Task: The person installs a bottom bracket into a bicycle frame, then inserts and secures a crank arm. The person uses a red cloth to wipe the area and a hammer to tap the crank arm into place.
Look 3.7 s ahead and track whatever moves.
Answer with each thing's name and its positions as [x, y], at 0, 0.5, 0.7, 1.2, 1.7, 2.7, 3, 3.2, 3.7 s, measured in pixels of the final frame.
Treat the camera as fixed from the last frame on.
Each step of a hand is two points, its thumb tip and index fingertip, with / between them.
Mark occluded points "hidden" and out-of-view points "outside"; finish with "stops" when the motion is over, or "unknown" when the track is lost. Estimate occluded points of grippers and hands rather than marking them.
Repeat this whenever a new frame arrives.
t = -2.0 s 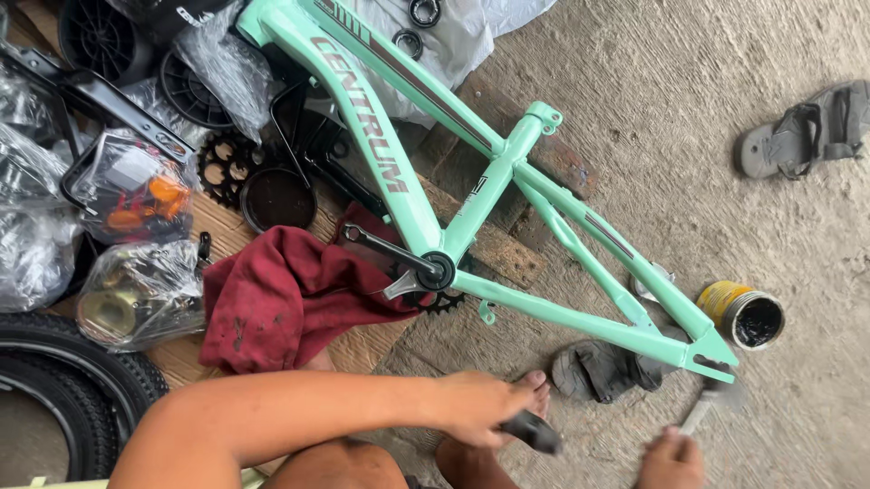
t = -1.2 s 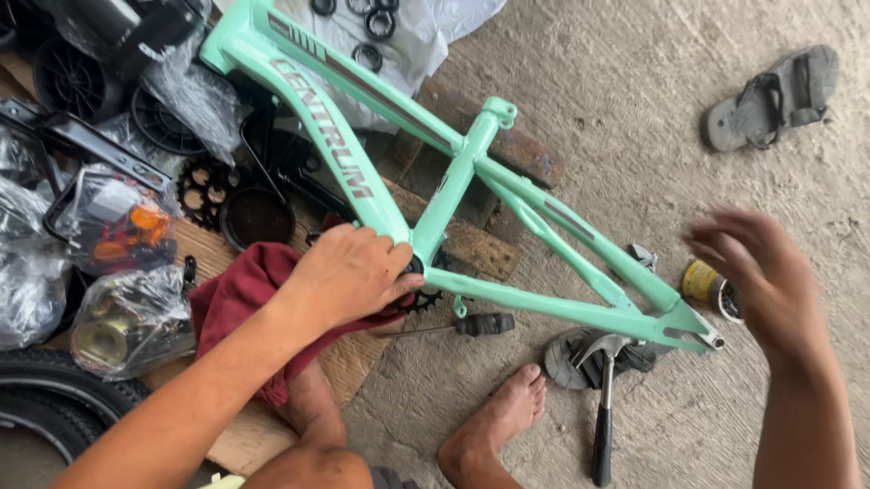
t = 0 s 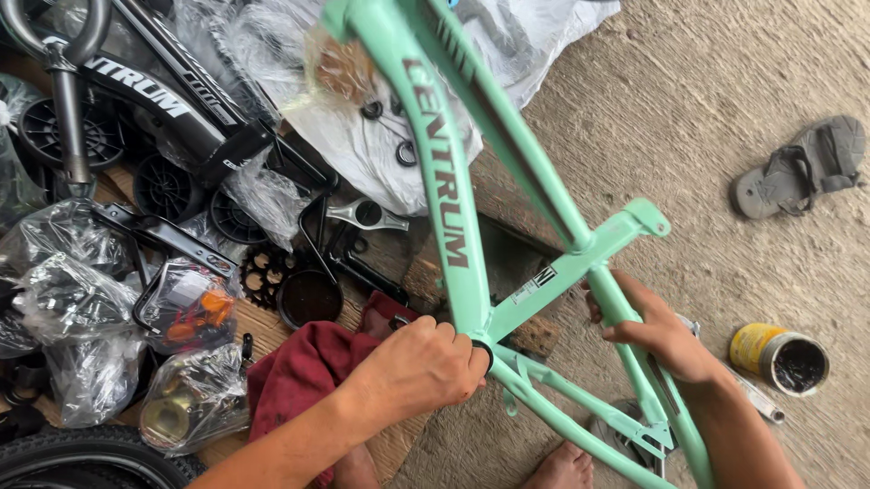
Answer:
mint green bicycle frame with crank: [541, 288] [607, 287] [622, 300] [569, 298] [587, 299] [557, 307] [549, 294] [547, 290] [561, 285]
left hand: [477, 374]/[455, 367] [513, 344]/[463, 333] [508, 330]/[469, 322] [465, 273]/[459, 302] [472, 319]/[475, 345] [504, 311]/[490, 329] [513, 289]/[498, 307] [502, 278]/[487, 293] [523, 282]/[508, 294]
right hand: [609, 337]/[587, 279] [659, 393]/[664, 315] [669, 422]/[695, 341] [586, 435]/[652, 351] [657, 372]/[613, 338] [609, 355]/[566, 337] [601, 342]/[559, 335] [597, 335]/[555, 344] [611, 328]/[578, 331]

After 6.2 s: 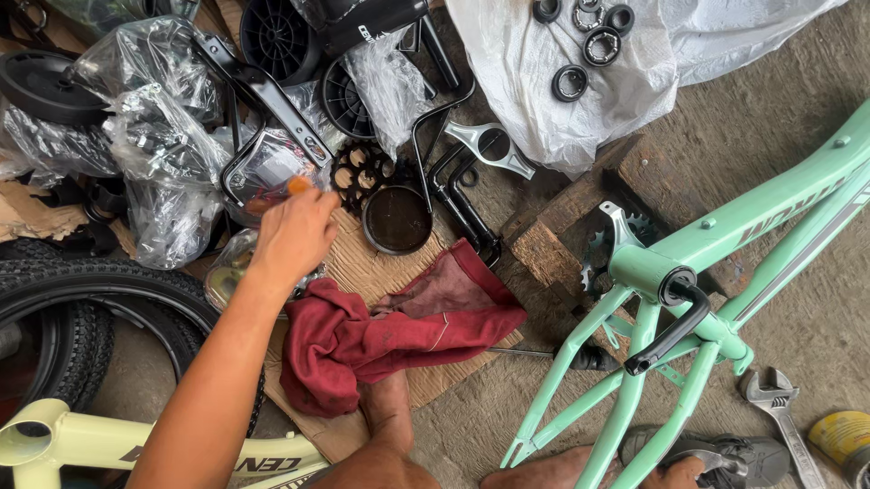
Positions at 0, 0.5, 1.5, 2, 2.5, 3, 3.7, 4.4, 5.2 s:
thin black washer: hidden [546, 49] [543, 7] [564, 39] [596, 372] [545, 349] [561, 345] [582, 315] [627, 317]
left hand: [339, 216]/[338, 192] [522, 131]/[527, 115] [551, 17]/outside [585, 45]/[566, 35] [582, 369]/[595, 353] [536, 345]/[547, 335] [555, 340]/[575, 332] [580, 323]/[574, 313] [609, 324]/[657, 303]

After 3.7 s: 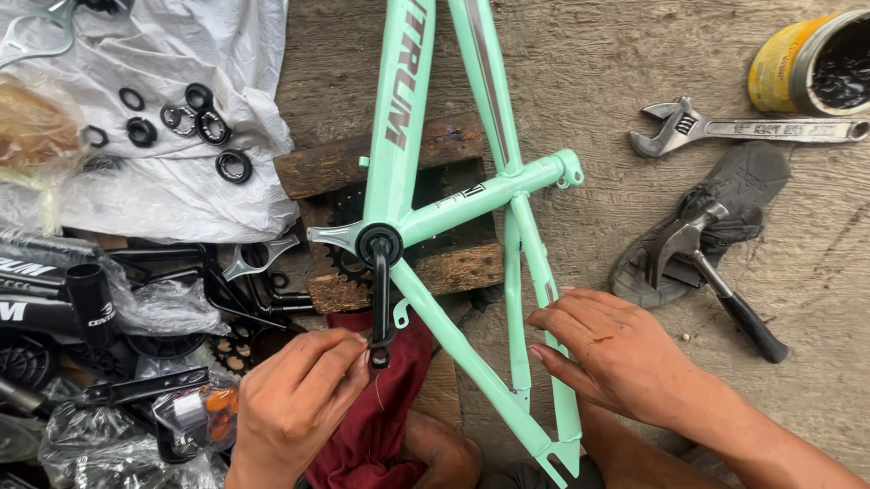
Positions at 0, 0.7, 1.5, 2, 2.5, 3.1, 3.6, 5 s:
thin black washer: [375, 348] [404, 283] [412, 261] [406, 254] [406, 257] hidden hidden hidden
black locknut ring: [279, 281] [279, 281] [279, 281] [279, 281] [279, 281] [279, 281] hidden [401, 343]
left hand: [362, 353]/[352, 343] [397, 298]/[393, 293] [395, 289]/[392, 244] [397, 288]/[387, 249] [403, 284]/[386, 247] [270, 327]/[257, 313] [289, 260]/[281, 256] [402, 346]/[395, 332]
right hand: [535, 355]/[535, 323] [462, 297]/[449, 264] [436, 271]/[422, 252] [426, 262]/[418, 242] [427, 259]/[426, 239] [587, 189]/[591, 150] [599, 250]/[592, 197] [492, 335]/[473, 300]

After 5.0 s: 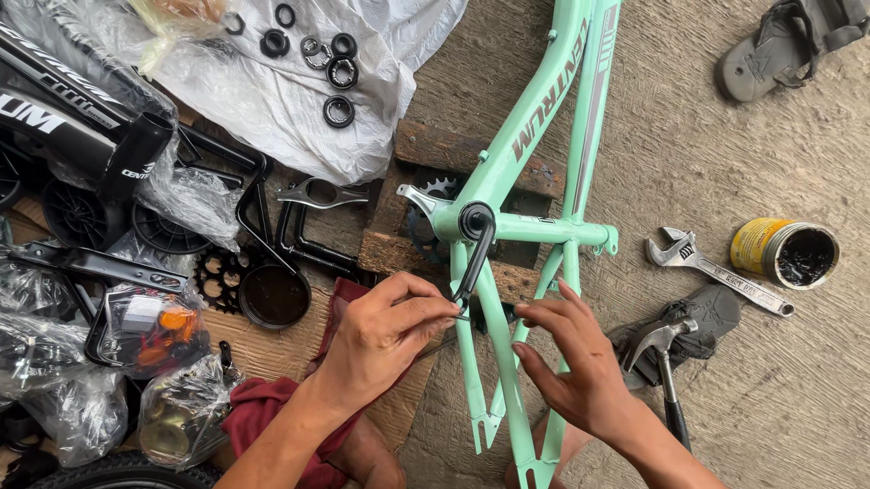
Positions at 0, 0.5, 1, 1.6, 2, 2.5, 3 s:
black locknut ring: [459, 316] [456, 310] [484, 263] [488, 236] [483, 226] stops
left hand: [447, 324]/[452, 307] [435, 316]/[448, 297] [463, 279]/[472, 259] [478, 255]/[481, 232] [477, 253]/[478, 228] [482, 264]/[477, 228] [477, 261]/[484, 222]
right hand: [516, 349]/[521, 310] [467, 326]/[469, 310] [491, 289]/[499, 270] [505, 280]/[509, 247] [502, 277]/[502, 235] [501, 278]/[502, 234] [498, 277]/[507, 242]

